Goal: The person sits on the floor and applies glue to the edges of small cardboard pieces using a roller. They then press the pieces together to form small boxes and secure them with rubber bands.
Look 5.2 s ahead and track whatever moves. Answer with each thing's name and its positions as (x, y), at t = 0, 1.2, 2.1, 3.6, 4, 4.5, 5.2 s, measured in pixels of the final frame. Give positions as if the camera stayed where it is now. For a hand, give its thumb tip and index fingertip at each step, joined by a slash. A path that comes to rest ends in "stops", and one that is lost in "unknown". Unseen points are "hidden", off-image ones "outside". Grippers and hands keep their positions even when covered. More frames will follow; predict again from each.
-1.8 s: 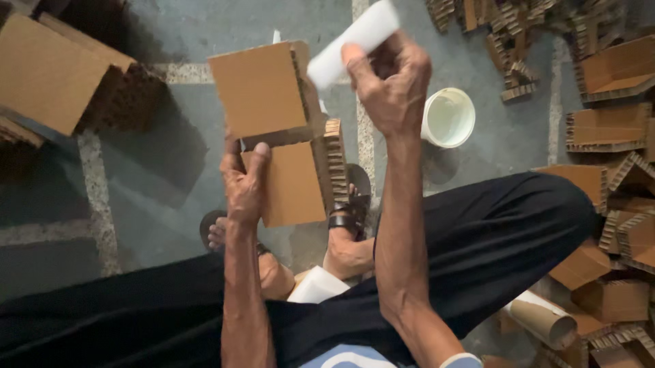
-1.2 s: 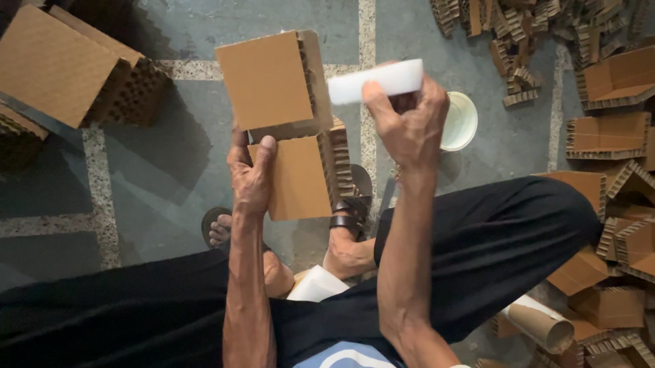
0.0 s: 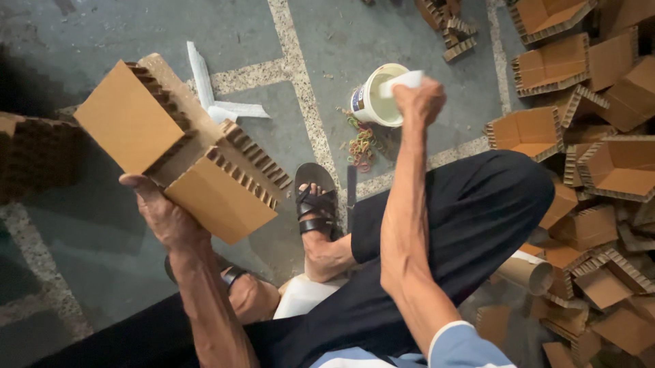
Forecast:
white foam glue roller: (401, 84) (232, 101) (235, 67) (225, 128) (303, 59) (417, 63) (397, 84)
three-panel honeycomb cardboard piece: (184, 153) (193, 142) (214, 146) (60, 165) (109, 153) (207, 139) (221, 130)
bunch of white foam strips: (213, 97) (213, 97) (213, 97) (227, 97) (281, 58) (293, 38) (293, 38)
left hand: (124, 181)/(154, 141) (195, 179)/(197, 166) (207, 185)/(204, 167) (97, 211)/(104, 210) (126, 199)/(114, 183) (206, 189)/(203, 188) (212, 193)/(206, 198)
right hand: (399, 87)/(411, 80) (217, 106)/(235, 83) (226, 70)/(249, 69) (230, 112)/(214, 115) (316, 53)/(294, 43) (411, 53)/(414, 59) (389, 85)/(403, 84)

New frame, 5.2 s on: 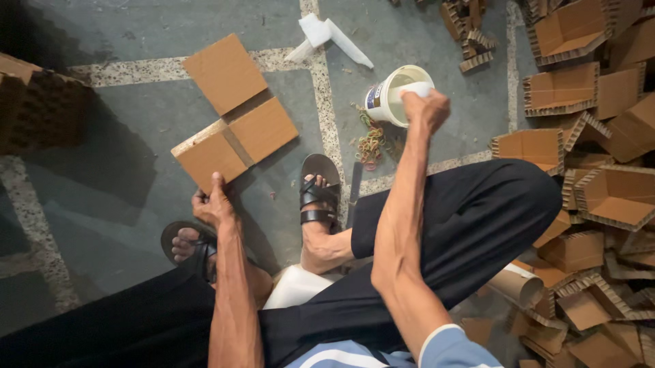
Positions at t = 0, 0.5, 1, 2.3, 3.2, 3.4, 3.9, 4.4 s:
white foam glue roller: (413, 92) (354, 103) (233, 129) (242, 111) (261, 134) (245, 93) (214, 95) (193, 53)
three-panel honeycomb cardboard piece: (233, 114) (231, 115) (226, 113) (228, 112) (225, 114) (226, 125) (222, 130) (221, 128)
left hand: (216, 176)/(209, 181) (225, 169)/(214, 184) (228, 168)/(216, 184) (231, 164)/(220, 179) (230, 165)/(218, 176) (230, 175)/(222, 179) stops
right hand: (406, 93)/(418, 93) (361, 97)/(358, 101) (227, 134)/(231, 119) (237, 116)/(241, 107) (262, 142)/(264, 134) (241, 99)/(249, 95) (208, 97)/(213, 85) (190, 59)/(197, 52)

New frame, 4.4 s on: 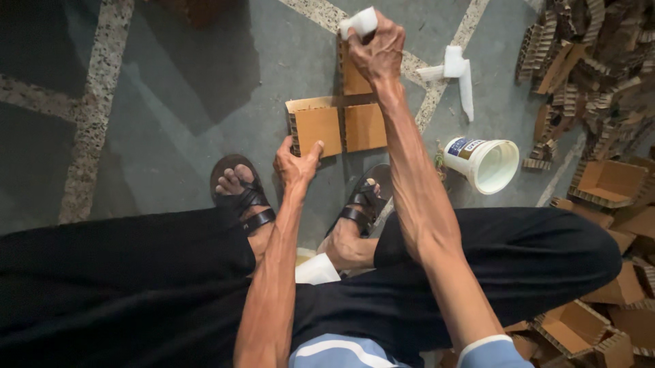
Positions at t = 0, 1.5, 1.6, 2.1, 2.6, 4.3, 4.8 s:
white foam glue roller: (358, 24) (379, 103) (377, 93) (375, 85) (374, 62) (418, 117) (449, 129)
three-panel honeycomb cardboard piece: (340, 99) (337, 67) (336, 67) (336, 66) (333, 65) (430, 5) (430, 5)
left hand: (319, 142)/(307, 142) (328, 140)/(332, 124) (328, 137)/(332, 123) (328, 138)/(332, 121) (326, 137)/(331, 121) (340, 48)/(341, 2) unknown
right hand: (354, 26)/(360, 24) (373, 103)/(380, 92) (372, 91)/(380, 81) (371, 85)/(378, 81) (370, 66)/(374, 64) (409, 113)/(410, 114) (439, 127)/(453, 129)

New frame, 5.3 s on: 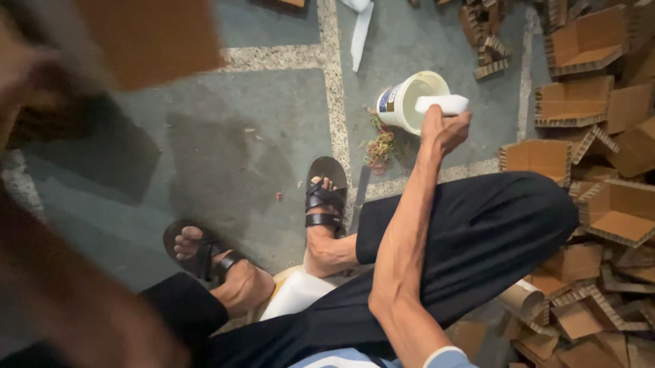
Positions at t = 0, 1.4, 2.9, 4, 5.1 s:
white foam glue roller: (441, 104) (268, 115) (284, 153) (438, 104) (240, 99)
three-panel honeycomb cardboard piece: (143, 41) (225, 119) (226, 121) (238, 129) (253, 145)
left hand: (59, 93)/(32, 82) (208, 145)/(209, 145) (205, 152)/(212, 153) (198, 117)/(146, 101) (209, 134)/(199, 128)
right hand: (438, 106)/(454, 107) (268, 121)/(275, 106) (290, 154)/(293, 149) (441, 104)/(447, 104) (241, 103)/(241, 86)

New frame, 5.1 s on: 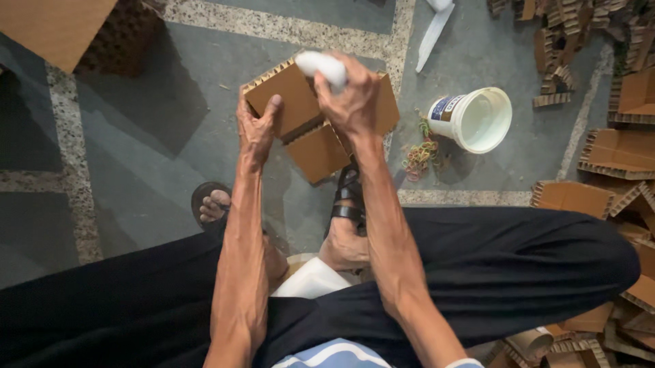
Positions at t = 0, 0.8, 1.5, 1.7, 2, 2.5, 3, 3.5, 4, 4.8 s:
white foam glue roller: (321, 67) (316, 44) (333, 61) (348, 89) (327, 40) (326, 35) (345, 85) (356, 81) (510, 124) (516, 120)
three-panel honeycomb cardboard piece: (317, 118) (316, 115) (316, 119) (315, 119) (314, 118) (315, 120) (313, 116) (310, 107) (292, 63) (305, 57)
left hand: (279, 96)/(268, 88) (278, 96)/(267, 86) (278, 98)/(268, 87) (279, 99)/(269, 88) (278, 99)/(269, 88) (281, 97)/(270, 85) (278, 97)/(269, 85) (259, 93)/(254, 82) (252, 106)/(255, 94) (255, 101)/(271, 90)
right hand: (321, 72)/(326, 54) (319, 47)/(326, 34) (336, 68)/(340, 55) (351, 94)/(355, 83) (333, 48)/(335, 36) (329, 43)/(332, 26) (349, 90)/(353, 83) (360, 87)/(363, 74) (509, 125)/(518, 124) (524, 115)/(529, 119)

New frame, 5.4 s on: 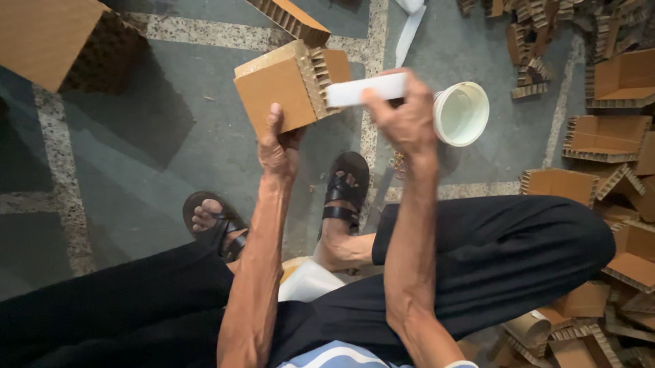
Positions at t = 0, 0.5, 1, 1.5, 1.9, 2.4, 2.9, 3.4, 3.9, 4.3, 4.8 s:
white foam glue roller: (366, 90) (333, 55) (348, 76) (331, 120) (508, 104) (495, 95) (406, 92) (294, 92) (308, 118) (319, 86) (298, 78)
three-panel honeycomb cardboard piece: (291, 70) (291, 77) (291, 76) (280, 70) (278, 78) (278, 79) (280, 77) (275, 82) (277, 79) (286, 98) (288, 110)
left hand: (274, 110)/(278, 97) (281, 113)/(286, 99) (272, 113)/(280, 98) (250, 114)/(259, 102) (259, 125)/(234, 121) (261, 130)/(237, 128) (268, 129)/(246, 132) (269, 130)/(248, 132) (270, 130)/(251, 132) (275, 145)/(257, 145) (279, 157)/(263, 156)
right hand: (370, 93)/(377, 84) (332, 57)/(342, 47) (349, 74)/(354, 67) (331, 122)/(337, 116) (507, 99)/(521, 98) (487, 99)/(494, 104) (411, 94)/(410, 94) (288, 94)/(297, 85) (299, 123)/(311, 120) (315, 90)/(321, 82) (293, 83)/(302, 85)

